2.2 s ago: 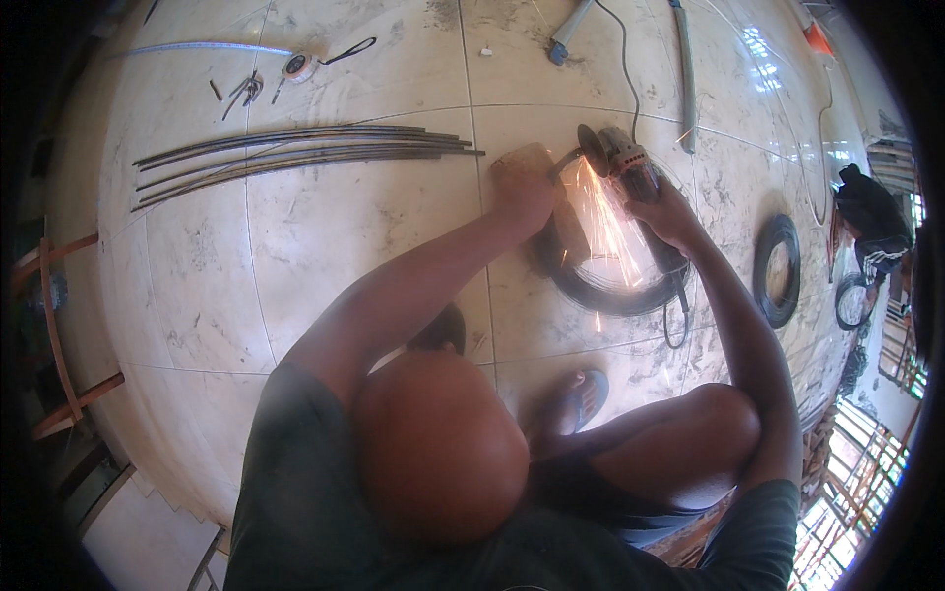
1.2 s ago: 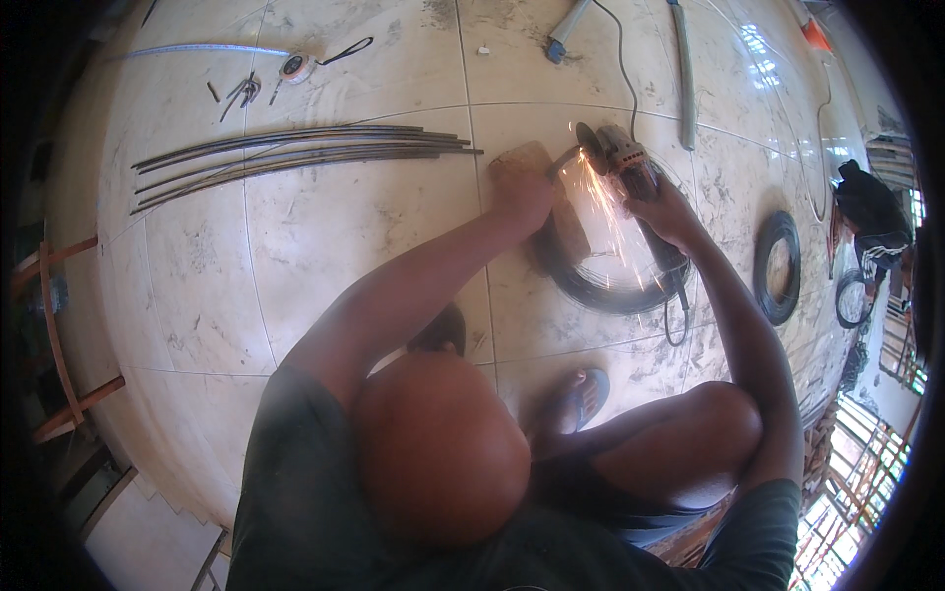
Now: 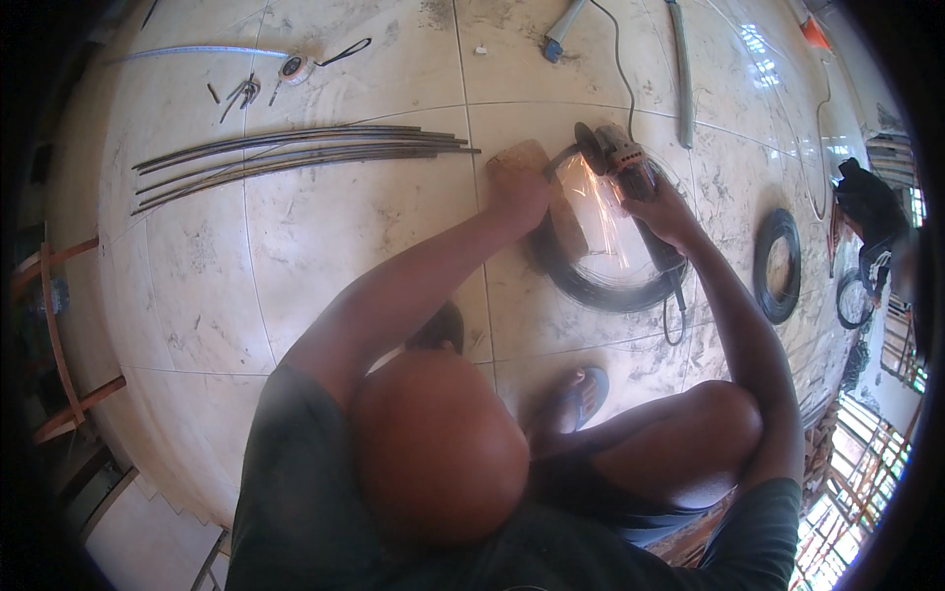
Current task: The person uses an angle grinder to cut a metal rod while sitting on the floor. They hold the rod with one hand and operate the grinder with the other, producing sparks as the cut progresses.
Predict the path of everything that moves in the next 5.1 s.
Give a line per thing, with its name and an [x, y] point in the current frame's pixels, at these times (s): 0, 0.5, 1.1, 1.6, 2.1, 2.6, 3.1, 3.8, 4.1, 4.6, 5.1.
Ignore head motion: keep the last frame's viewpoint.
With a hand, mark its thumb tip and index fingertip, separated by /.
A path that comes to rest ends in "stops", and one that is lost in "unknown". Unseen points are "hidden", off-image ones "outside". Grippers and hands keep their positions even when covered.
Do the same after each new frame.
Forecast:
corded angle grinder: [635, 177] [645, 173] [667, 173] [663, 172] [728, 170] [842, 245] [818, 221] [708, 217] [678, 237] [666, 235] [666, 230]
coil of black wire: [608, 228] [607, 227] [609, 228] [611, 228] [611, 231] [662, 102] [553, 132] stops
left hand: [550, 192]/[528, 195] [552, 191]/[531, 193] [557, 184]/[537, 175] [560, 186]/[556, 191] [584, 192]/[571, 209] [612, 8]/[582, 61] [532, 197]/[534, 185] [547, 211]/[552, 192] [532, 207]/[543, 189] [534, 204]/[544, 189] [544, 204]/[550, 193]
right hand: [626, 204]/[640, 181] [635, 196]/[645, 182] [656, 191]/[659, 185] [649, 191]/[654, 182] [721, 188]/[719, 188] [836, 249]/[825, 254] [812, 227]/[798, 229] [696, 236]/[697, 220] [668, 255]/[672, 236] [656, 257]/[664, 236] [658, 254]/[666, 230]

